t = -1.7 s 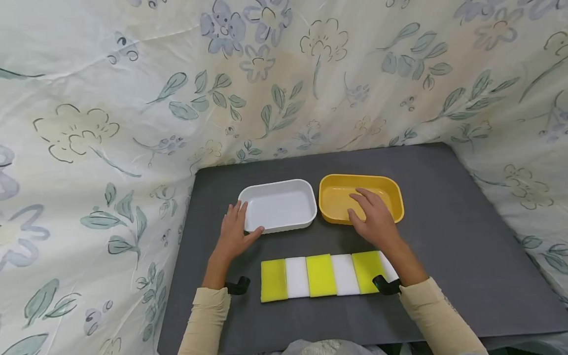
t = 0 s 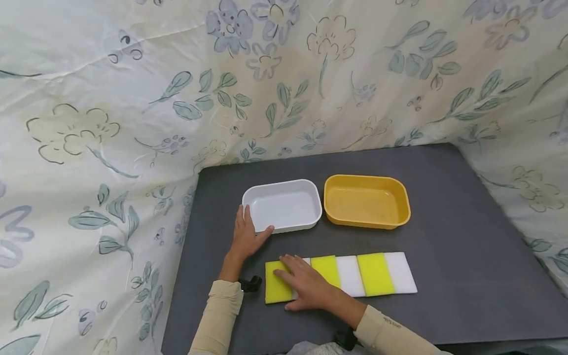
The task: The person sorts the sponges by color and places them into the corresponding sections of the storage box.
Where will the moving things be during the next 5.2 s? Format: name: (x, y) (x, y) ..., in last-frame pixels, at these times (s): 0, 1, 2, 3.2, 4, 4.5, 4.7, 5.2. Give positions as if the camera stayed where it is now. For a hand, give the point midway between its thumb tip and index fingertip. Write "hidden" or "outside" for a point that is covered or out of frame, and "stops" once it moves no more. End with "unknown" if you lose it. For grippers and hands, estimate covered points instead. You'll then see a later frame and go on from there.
yellow sponge: (279, 281) (282, 253) (294, 215) (290, 211) (283, 212) (272, 212) (268, 213) (261, 212)
right hand: (280, 292) (285, 260) (299, 222) (293, 214) (288, 219) (279, 220) (275, 220) (267, 217)

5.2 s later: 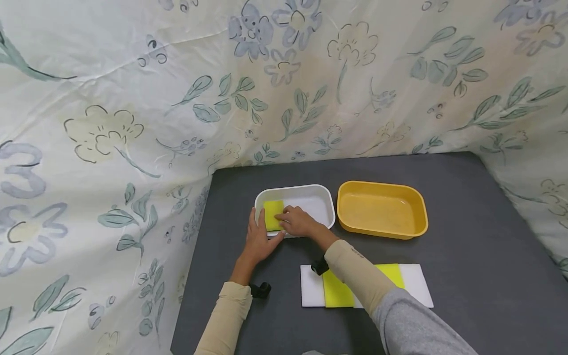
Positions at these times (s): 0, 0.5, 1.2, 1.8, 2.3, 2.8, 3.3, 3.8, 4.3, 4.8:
yellow sponge: (337, 287) (337, 287) (337, 287) (337, 287) (337, 287) (337, 287) (338, 287) (339, 288) (341, 270) (336, 240)
right hand: (279, 221) (280, 219) (293, 218) (308, 227) (323, 255) (334, 287) (339, 294) (340, 294) (342, 277) (338, 246)

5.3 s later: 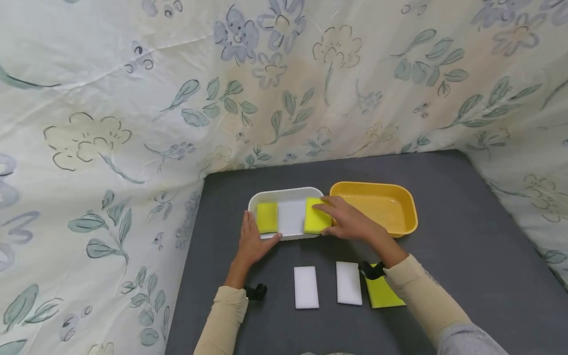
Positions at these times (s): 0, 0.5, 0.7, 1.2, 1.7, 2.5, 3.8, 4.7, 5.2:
yellow sponge: (318, 215) (310, 208) (307, 207) (304, 211) (301, 215) (290, 218) stops
right hand: (320, 222) (311, 212) (307, 211) (306, 214) (303, 219) (292, 224) (287, 224) (315, 223) (346, 239)

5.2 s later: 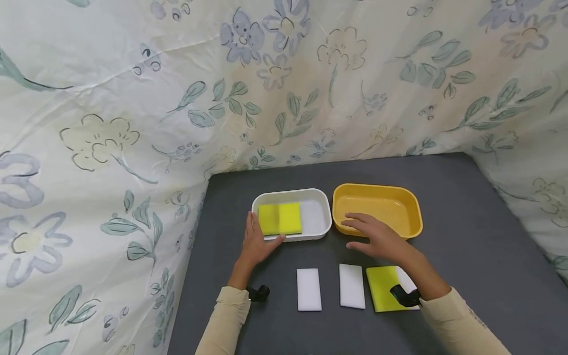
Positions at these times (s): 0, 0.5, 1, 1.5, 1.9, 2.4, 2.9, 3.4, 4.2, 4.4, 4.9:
yellow sponge: (385, 289) (385, 289) (381, 287) (381, 288) (381, 282) (379, 274) (370, 261) (353, 243) (331, 215) (327, 212) (317, 206)
right hand: (347, 238) (370, 267) (384, 290) (388, 286) (387, 284) (384, 277) (369, 264) (352, 249) (331, 220) (327, 216) (318, 211)

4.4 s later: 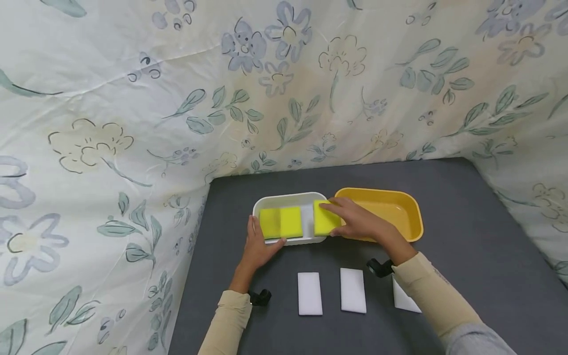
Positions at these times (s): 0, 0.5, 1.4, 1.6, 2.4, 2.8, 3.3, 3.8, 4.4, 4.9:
yellow sponge: (328, 218) (318, 212) (312, 220) stops
right hand: (328, 221) (318, 216) (313, 222) (313, 223) (313, 224) (313, 224) (316, 216) (373, 218) (403, 238) (406, 241)

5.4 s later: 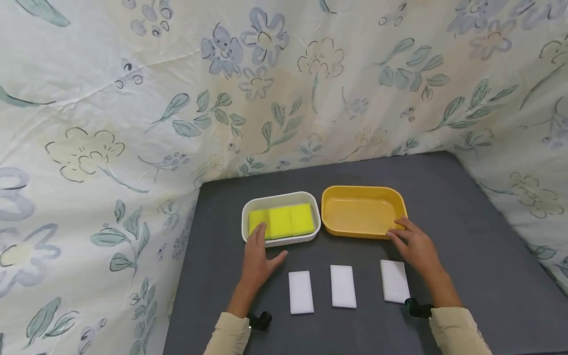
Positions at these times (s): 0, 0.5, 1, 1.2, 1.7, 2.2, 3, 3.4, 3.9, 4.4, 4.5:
white sponge: (301, 292) (305, 294) (307, 289) (310, 278) (324, 252) (337, 233) (340, 221) (337, 216) stops
left hand: (277, 239) (310, 292) (314, 289) (317, 278) (332, 253) (344, 238) (348, 226) (346, 222) (348, 222) (346, 223) (344, 230)

